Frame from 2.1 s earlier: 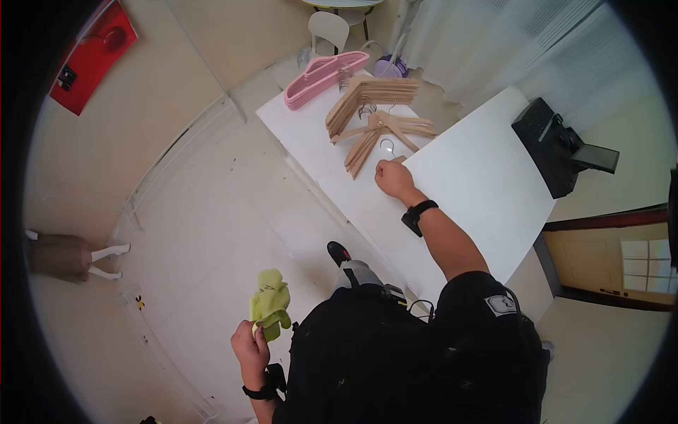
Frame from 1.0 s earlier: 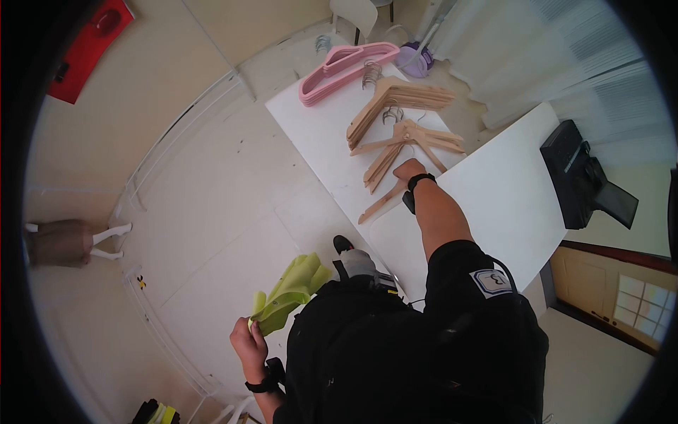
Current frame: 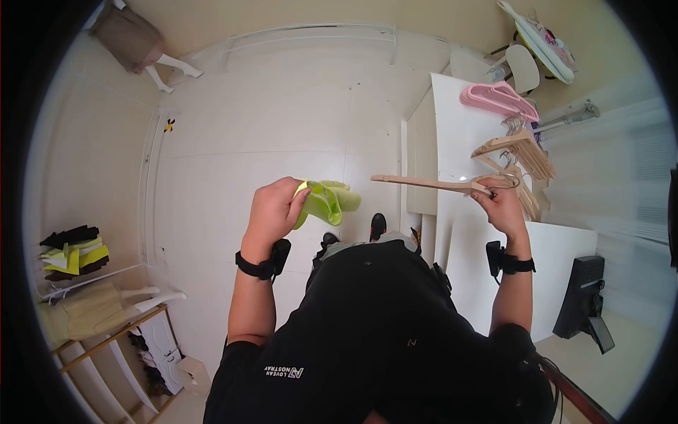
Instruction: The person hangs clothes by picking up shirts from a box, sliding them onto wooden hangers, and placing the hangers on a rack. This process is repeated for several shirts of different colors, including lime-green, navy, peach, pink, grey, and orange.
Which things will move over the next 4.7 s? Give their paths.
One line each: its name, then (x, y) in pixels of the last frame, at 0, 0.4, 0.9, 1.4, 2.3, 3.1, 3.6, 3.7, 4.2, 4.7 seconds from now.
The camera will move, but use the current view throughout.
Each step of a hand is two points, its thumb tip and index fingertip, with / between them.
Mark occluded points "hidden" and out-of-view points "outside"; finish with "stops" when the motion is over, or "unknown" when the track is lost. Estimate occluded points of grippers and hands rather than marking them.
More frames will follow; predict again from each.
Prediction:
lime-green PALM T-shirt: (325, 201) (293, 205) (251, 202) (250, 211) (288, 218) (303, 201) (277, 185) (268, 176) (220, 203) (180, 233)
wooden hanger: (471, 188) (459, 144) (323, 170) (338, 168) (350, 175) (320, 162) (319, 133) (299, 124) (210, 156) (145, 179)
left hand: (308, 190)/(304, 189) (278, 179)/(276, 183) (196, 179)/(204, 188) (172, 181)/(182, 190) (218, 180)/(217, 185) (246, 204)/(243, 192) (216, 193)/(212, 186) (244, 200)/(238, 190) (220, 219)/(216, 216) (149, 230)/(145, 224)
right hand: (476, 196)/(478, 193) (464, 154)/(452, 143) (328, 178)/(324, 164) (342, 179)/(340, 168) (349, 181)/(350, 184) (333, 167)/(345, 163) (326, 140)/(327, 139) (306, 134)/(301, 118) (198, 150)/(212, 116) (157, 165)/(163, 158)

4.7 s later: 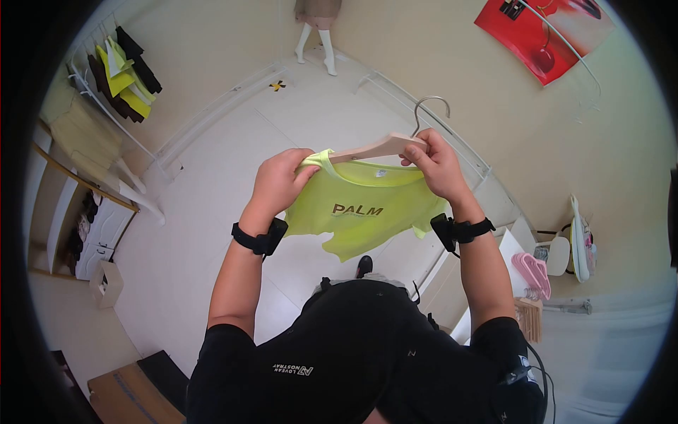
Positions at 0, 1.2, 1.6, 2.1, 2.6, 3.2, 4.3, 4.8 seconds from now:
lime-green PALM T-shirt: (358, 207) (285, 121) (249, 105) (199, 100) (157, 58) (139, 69) (158, 36) hidden
wooden hanger: (394, 144) (290, 61) (242, 53) (178, 53) (133, 28) (114, 37) (127, 19) hidden
left hand: (317, 169)/(314, 158) (225, 65)/(225, 63) (189, 61)/(187, 65) (155, 59)/(151, 67) (135, 24)/(130, 31) (125, 28)/(120, 33) (269, 141)/(277, 145) (218, 201)/(224, 204)
right hand: (408, 148)/(412, 148) (277, 27)/(278, 26) (216, 20)/(218, 20) (246, 43)/(246, 41) (264, 63)/(265, 67) (233, 63)/(236, 66) (208, 87)/(211, 86) (157, 152)/(159, 152)

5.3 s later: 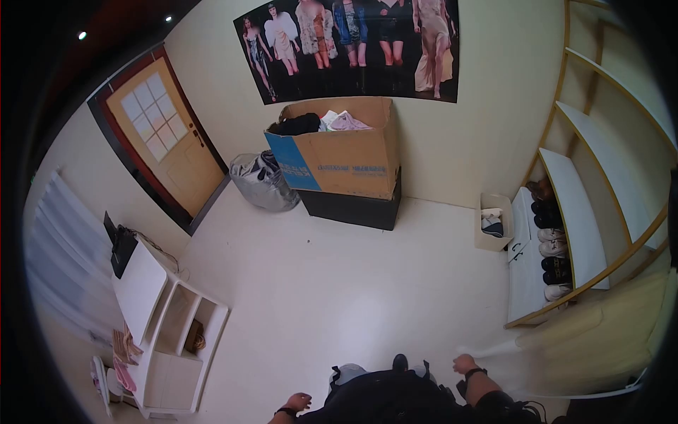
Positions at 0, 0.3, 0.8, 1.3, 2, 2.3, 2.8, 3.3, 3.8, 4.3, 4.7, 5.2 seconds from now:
navy printed T-shirt: hidden hidden hidden hidden (366, 152) (366, 152) (366, 152) (366, 152) (366, 152) (370, 158) (361, 142) (330, 81)
black garment with a light-blue patch: hidden hidden (348, 133) (348, 133) (337, 120) (324, 86) (324, 129) (301, 110) (308, 128) stops
orange shirt: hidden hidden hidden hidden (351, 130) (351, 130) (351, 130) (351, 130) (351, 130) (351, 130) (357, 135) (333, 82)
left hand: (311, 399)/(311, 396) (324, 336)/(325, 339) (301, 262)/(303, 266) (307, 272)/(305, 276) (300, 213)/(302, 216) (296, 202)/(297, 205) (303, 222)/(304, 227) (301, 216)/(302, 221) (306, 227)/(308, 233) (299, 243)/(301, 246) (307, 239)/(308, 242) (305, 223)/(307, 227)
right hand: (454, 366)/(455, 365) (438, 286)/(437, 287) (434, 237)/(433, 241) (365, 114)/(368, 111) (351, 109)/(350, 105) (333, 93)/(330, 87) (345, 133)/(344, 127) (302, 96)/(302, 94) (341, 131)/(342, 129) (374, 160)/(380, 158) (362, 142)/(364, 144) (346, 71)/(343, 71)

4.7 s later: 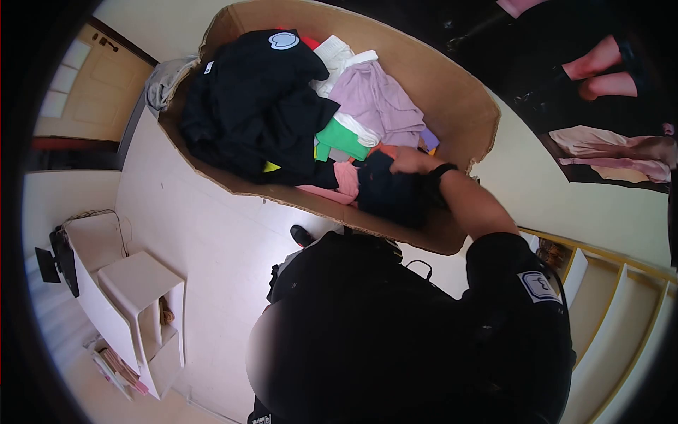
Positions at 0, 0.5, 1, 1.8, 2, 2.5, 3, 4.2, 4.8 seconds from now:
navy printed T-shirt: (390, 189) (407, 95) (250, 122) (248, 189) (255, 188) (220, 304) (175, 361) (144, 376) (158, 406)
orange shirt: (386, 152) (389, 18) (318, 90) (318, 90) (318, 90) (318, 90) (318, 90) hidden hidden
left hand: (275, 307)/(276, 304) (271, 295)/(273, 292) (275, 296)/(274, 292) (202, 256)/(217, 216) (236, 253)/(233, 228) (171, 384)/(168, 371) (156, 392)/(146, 385) (163, 393)/(160, 388) (179, 414)/(175, 413)
right hand: (392, 169)/(391, 165) (485, 40)/(471, 29) (345, 123)/(342, 100) (279, 323)/(274, 311) (293, 257)/(277, 241) (215, 197)/(212, 191) (174, 333)/(167, 328) (118, 375)/(117, 372) (133, 411)/(133, 412)

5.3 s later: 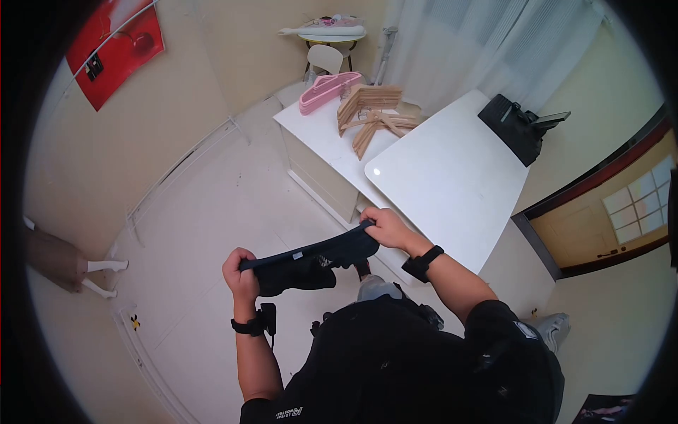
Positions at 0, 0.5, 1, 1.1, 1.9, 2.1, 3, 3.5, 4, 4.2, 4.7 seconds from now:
wooden hanger: (379, 119) (379, 119) (376, 125) (377, 123) (393, 109) (369, 86) (192, 222) (163, 257) (139, 217) (133, 217) (97, 256)
navy printed T-shirt: (305, 265) (302, 184) (295, 174) (296, 174) (272, 189) (242, 189) (166, 275) (180, 287) (162, 273) (143, 262) (109, 316)
left hand: (247, 264)/(251, 261) (257, 193)/(260, 185) (250, 192)/(252, 186) (251, 193)/(252, 186) (235, 201)/(235, 193) (215, 194)/(216, 184) (109, 261)/(102, 253) (142, 285)/(137, 277) (149, 307)/(146, 303) (123, 300)/(118, 300) (111, 337)/(109, 357)
right hand: (368, 228)/(365, 225) (365, 134)/(369, 135) (372, 120)/(389, 125) (372, 120)/(388, 126) (389, 103)/(402, 102) (368, 81)/(371, 75) (199, 223)/(190, 215) (170, 257)/(167, 258) (146, 223)/(146, 226) (139, 220)/(139, 222) (105, 258)/(104, 263)

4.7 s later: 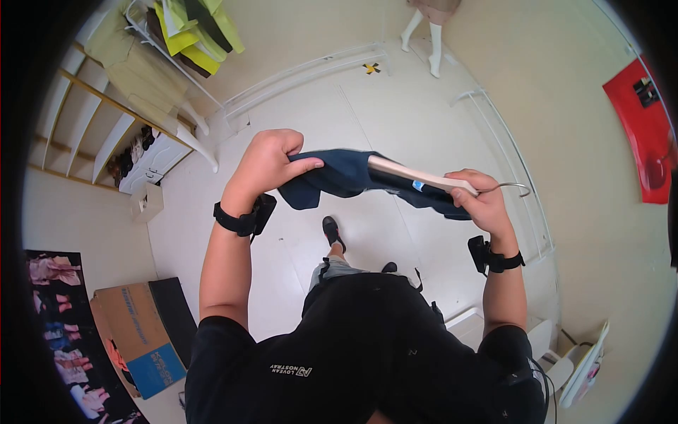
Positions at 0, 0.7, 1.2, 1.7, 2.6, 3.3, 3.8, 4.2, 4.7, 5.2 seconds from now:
wooden hanger: (458, 185) (321, 84) (339, 68) (331, 48) (320, 28) (315, 16) outside outside outside outside
navy printed T-shirt: (355, 178) (297, 139) (326, 119) (338, 94) (337, 83) (328, 61) (283, 23) outside outside (212, 6)
left hand: (320, 167)/(284, 154) (243, 102)/(244, 96) (282, 82)/(274, 81) (282, 58)/(272, 55) (288, 50)/(279, 44) (260, 49)/(257, 43) (246, 9)/(240, 13) outside outside (223, 41)/(215, 46)
right hand: (450, 191)/(443, 180) (310, 86)/(307, 80) (318, 61)/(316, 59) (409, 61)/(402, 52) (373, 23)/(373, 18) (343, 4)/outside outside (346, 22)/(345, 18) (355, 27)/(355, 27) (348, 40)/(348, 42)

